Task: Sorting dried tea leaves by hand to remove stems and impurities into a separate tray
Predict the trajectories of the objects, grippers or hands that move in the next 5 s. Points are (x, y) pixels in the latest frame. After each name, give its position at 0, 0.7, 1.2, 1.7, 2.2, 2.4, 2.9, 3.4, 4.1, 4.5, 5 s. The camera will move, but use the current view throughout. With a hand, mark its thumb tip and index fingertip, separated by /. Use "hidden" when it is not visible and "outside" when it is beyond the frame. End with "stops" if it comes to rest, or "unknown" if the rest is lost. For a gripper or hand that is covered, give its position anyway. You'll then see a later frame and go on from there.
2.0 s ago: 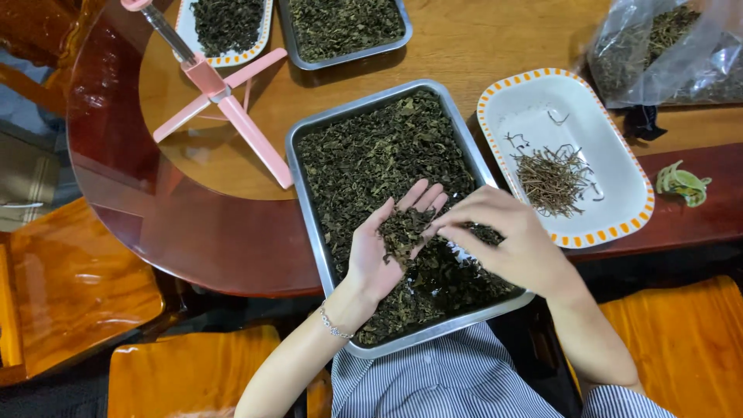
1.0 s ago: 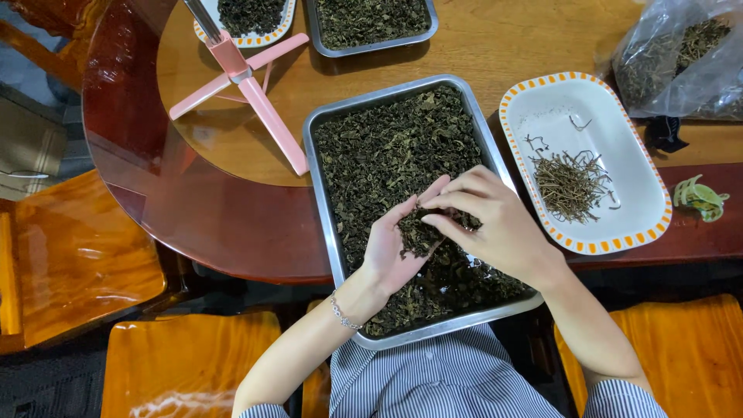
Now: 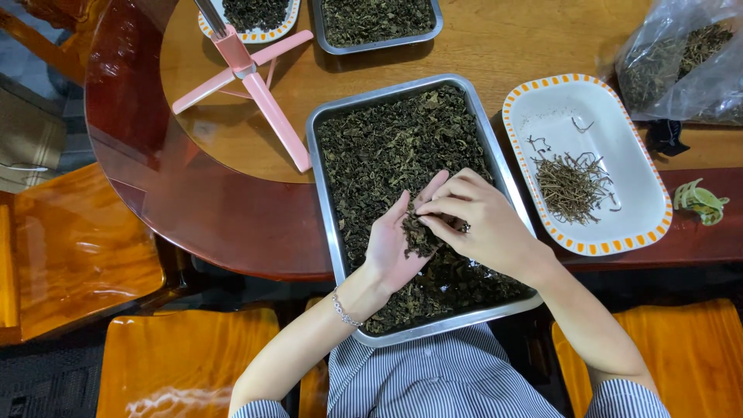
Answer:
left hand: (406, 192)/(441, 176) (405, 183)/(452, 171) (432, 240)/(453, 173) (418, 197)/(447, 169) (397, 186)/(439, 164) (380, 182)/(434, 161) (373, 177)/(437, 158) (420, 187)/(460, 174) (425, 297)/(421, 205) (422, 294)/(431, 212) (414, 264)/(437, 185)
right hand: (423, 216)/(420, 212) (571, 177)/(568, 176) (461, 239)/(448, 224) (458, 218)/(450, 207) (427, 248)/(426, 245) (426, 250)/(416, 243) (433, 257)/(416, 242) (467, 252)/(458, 243) (491, 301)/(478, 210) (455, 299)/(448, 207) (433, 222)/(438, 199)

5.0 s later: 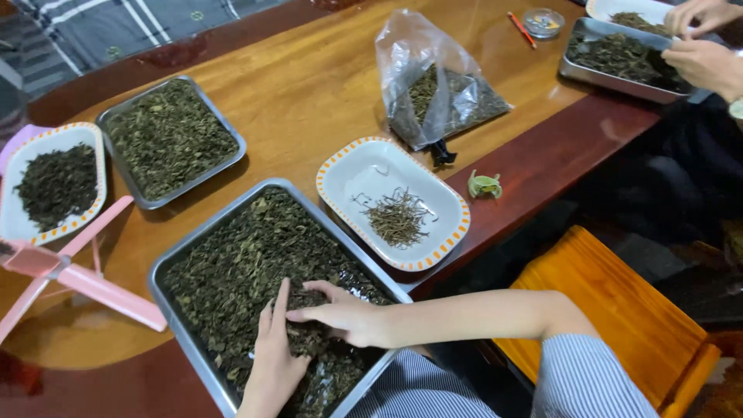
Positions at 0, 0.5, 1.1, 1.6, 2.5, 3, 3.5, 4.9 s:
handful of dried tea leaves: (306, 325) (301, 332) (299, 308) (286, 298) (284, 304) (269, 317) (273, 323) (289, 323)
left hand: (305, 362)/(288, 282) (308, 366)/(281, 311) (261, 302)/(277, 277) (255, 295)/(269, 272) (248, 289)/(273, 264) (248, 296)/(279, 274) (260, 316)/(282, 278) (257, 301)/(299, 288)
right hand: (289, 320)/(298, 292) (285, 298)/(288, 310) (284, 268)/(282, 286) (290, 257)/(285, 266) (304, 231)/(299, 247) (279, 273)/(274, 285) (284, 309)/(276, 303) (256, 330)/(259, 327)

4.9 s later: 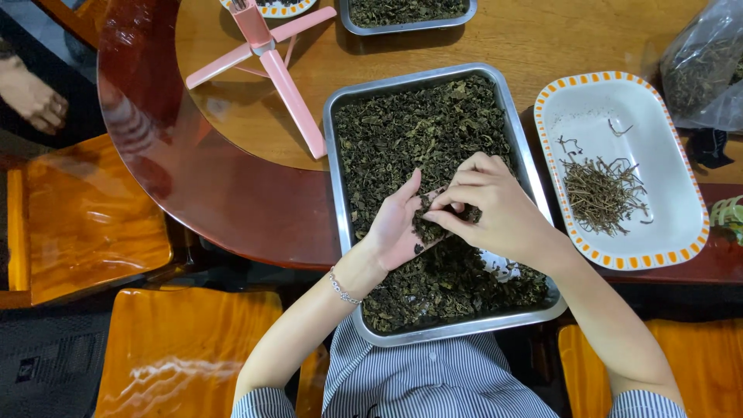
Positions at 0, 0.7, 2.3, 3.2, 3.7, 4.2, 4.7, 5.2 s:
handful of dried tea leaves: (432, 221) (431, 221) (436, 225) (460, 191) (458, 184) (439, 213) stops
left hand: (417, 181)/(459, 194) (413, 171)/(466, 191) (413, 158)/(476, 189) (442, 147)/(469, 176) (445, 144)/(470, 164) (445, 187)/(468, 186) (447, 200)/(468, 183) (455, 215)/(471, 193)
right hand: (432, 212)/(436, 212) (442, 205)/(445, 209) (448, 211)/(435, 198) unknown

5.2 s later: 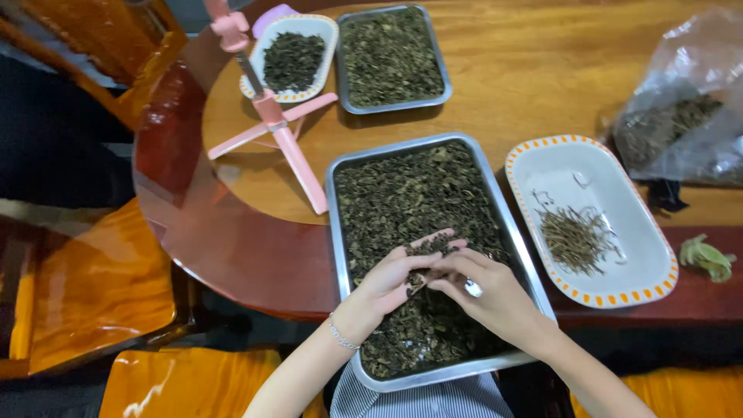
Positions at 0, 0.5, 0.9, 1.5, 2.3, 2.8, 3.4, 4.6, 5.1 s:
handful of dried tea leaves: (427, 258) (417, 278) (416, 280) hidden hidden hidden hidden hidden hidden
handful of dried tea leaves: hidden hidden hidden hidden (424, 256) (428, 256) (456, 245) (432, 256) (428, 248)
left hand: (442, 256)/(456, 238) (430, 244)/(440, 253) (431, 255)/(448, 246) (426, 254)/(441, 245) (425, 301)/(408, 239) (428, 277)/(416, 224) (430, 250)/(422, 217) (412, 230)/(437, 227) (411, 219)/(437, 205)
right hand: (437, 284)/(433, 269) (438, 269)/(438, 255) (444, 265)/(440, 264) (429, 281)/(426, 259) (421, 280)/(435, 227) (434, 225)/(440, 231) (462, 211)/(446, 224) (457, 235)/(422, 219) (519, 227)/(463, 189)

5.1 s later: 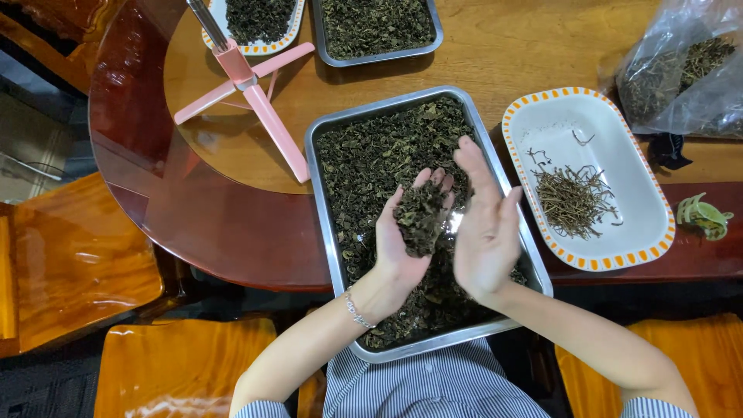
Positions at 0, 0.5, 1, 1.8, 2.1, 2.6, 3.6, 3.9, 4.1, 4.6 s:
handful of dried tea leaves: (419, 217) (405, 232) (410, 242) (415, 248) (416, 249) (411, 250) (407, 260) (408, 260) (404, 264) (404, 266)
left hand: (400, 187)/(429, 171) (392, 198)/(424, 182) (396, 200)/(443, 194) (402, 206)/(445, 212) (404, 205)/(446, 210) (405, 206)/(441, 211) (399, 218)/(436, 227) (398, 221)/(438, 229) (393, 220)/(436, 233) (391, 218)/(438, 235)
right hand: (520, 196)/(459, 154) (470, 203)/(445, 192) (440, 238)/(436, 227) (447, 213)/(442, 210) (447, 219)/(443, 217) (435, 231)/(433, 230) (425, 244)/(421, 245) (421, 241)/(419, 241) (412, 248)/(412, 247) (409, 248)/(411, 246)

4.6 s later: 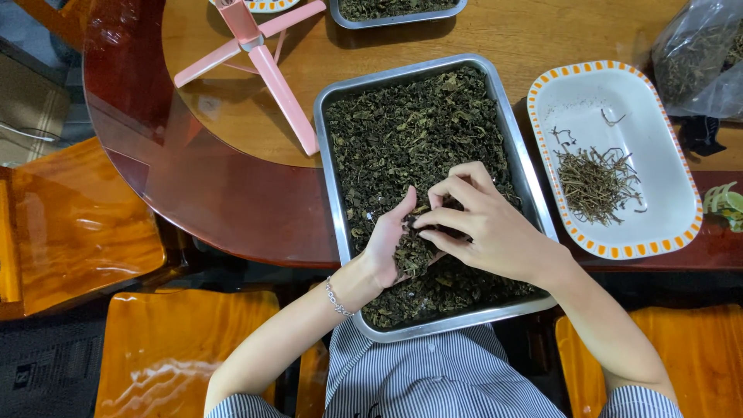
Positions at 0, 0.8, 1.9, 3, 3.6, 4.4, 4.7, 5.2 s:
handful of dried tea leaves: (417, 247) (418, 250) (438, 222) hidden hidden hidden hidden hidden
left hand: (406, 197)/(454, 217) (405, 194)/(451, 212) (447, 212)/(466, 179) (452, 265)/(472, 208) (460, 289)/(482, 233) (460, 273)/(467, 234) (430, 305)/(432, 226) (456, 295)/(466, 212)
right hand: (426, 229)/(429, 228) (413, 231)/(421, 227) (582, 203)/(576, 198) (518, 230)/(515, 218) (519, 205)/(522, 211) (594, 222)/(586, 219) (611, 221)/(606, 212) (465, 297)/(479, 206)

